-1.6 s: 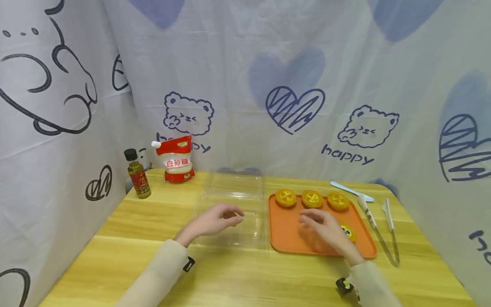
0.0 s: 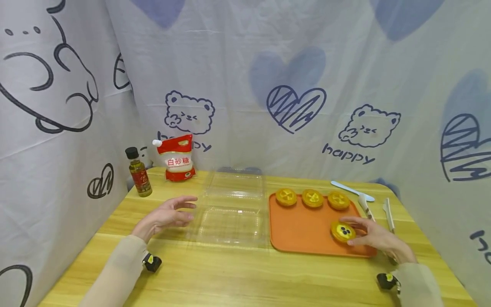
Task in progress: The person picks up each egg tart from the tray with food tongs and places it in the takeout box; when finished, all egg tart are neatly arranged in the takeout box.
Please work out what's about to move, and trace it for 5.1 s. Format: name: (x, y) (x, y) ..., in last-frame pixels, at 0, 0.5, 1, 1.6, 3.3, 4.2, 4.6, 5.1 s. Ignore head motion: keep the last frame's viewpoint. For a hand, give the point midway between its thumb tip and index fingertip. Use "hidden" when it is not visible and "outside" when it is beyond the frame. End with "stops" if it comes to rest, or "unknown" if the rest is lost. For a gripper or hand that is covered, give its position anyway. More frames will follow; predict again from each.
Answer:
white-tipped food tongs: (381, 223) (381, 223) (381, 223) (385, 227) (389, 212) (378, 213) (377, 219) (381, 229)
right hand: (337, 226) (345, 222) (355, 219) (372, 222) (386, 217) (383, 216) (384, 222) (386, 227)

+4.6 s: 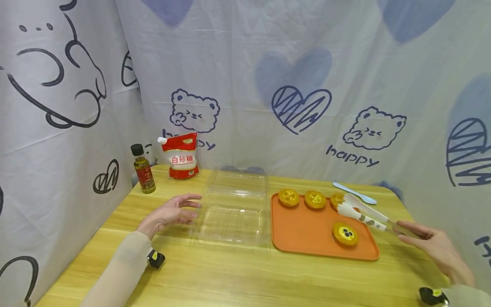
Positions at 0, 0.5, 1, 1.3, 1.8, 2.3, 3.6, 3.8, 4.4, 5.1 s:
white-tipped food tongs: (381, 222) (384, 232) (389, 234) (390, 237) (385, 240) (384, 239) (351, 224) (342, 222) (326, 217) (309, 212)
egg tart with blueberries: (346, 235) (346, 235) (346, 235) (346, 235) (346, 235) (345, 233) (313, 213) (305, 212) (291, 208) (274, 203)
right hand: (387, 225) (389, 230) (395, 228) (395, 232) (391, 236) (391, 236) (358, 221) (350, 220) (334, 215) (316, 210)

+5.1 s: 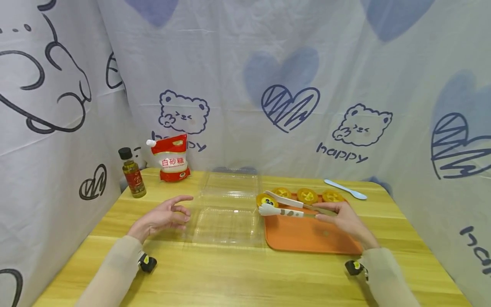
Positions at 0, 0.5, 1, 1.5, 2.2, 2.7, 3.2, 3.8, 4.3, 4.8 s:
white-tipped food tongs: (302, 210) (287, 207) (268, 209) (254, 210) (243, 211) (242, 210) (248, 210) (249, 210) (265, 205) (272, 205)
egg tart with blueberries: (267, 202) (253, 201) (236, 206) (223, 208) (213, 212) stops
right hand: (308, 207) (294, 206) (276, 207) (263, 206) (250, 206) (250, 206) (255, 205) (258, 205) (273, 205) (281, 205)

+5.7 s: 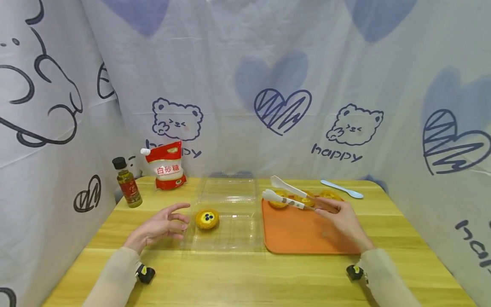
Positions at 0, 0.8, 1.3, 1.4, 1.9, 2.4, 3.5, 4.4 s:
white-tipped food tongs: (304, 200) (334, 201) (347, 202) (350, 204) (357, 206) (360, 208) stops
right hand: (309, 201) (339, 204) (353, 205) (356, 205) (363, 209) stops

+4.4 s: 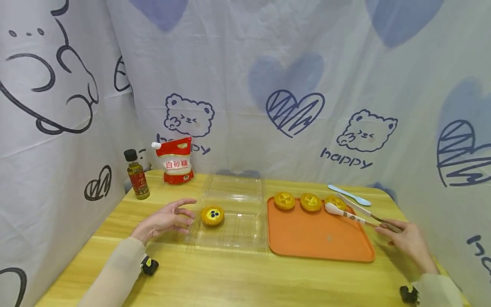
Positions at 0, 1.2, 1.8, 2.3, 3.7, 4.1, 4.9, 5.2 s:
white-tipped food tongs: (366, 217) (349, 209) (332, 206) (317, 209) (278, 221) (269, 227) (259, 230) (264, 227)
egg tart with yellow topping: (335, 204) (315, 194) (298, 193) (283, 197) (243, 217) (234, 226) (225, 232) (225, 232)
right hand: (369, 219) (354, 211) (337, 209) (323, 211) (287, 223) (277, 225) (267, 226) (272, 223)

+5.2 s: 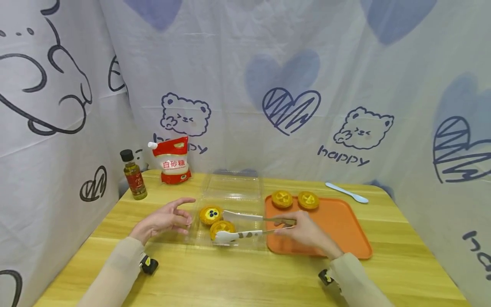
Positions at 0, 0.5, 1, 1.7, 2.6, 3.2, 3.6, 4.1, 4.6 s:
white-tipped food tongs: (261, 226) (265, 224) (259, 226) (263, 224) (283, 212) (303, 209) (320, 206) (339, 204) (345, 208)
right hand: (269, 222) (273, 218) (268, 220) (270, 219) (290, 212) (309, 210) (325, 208) (344, 206) (348, 208)

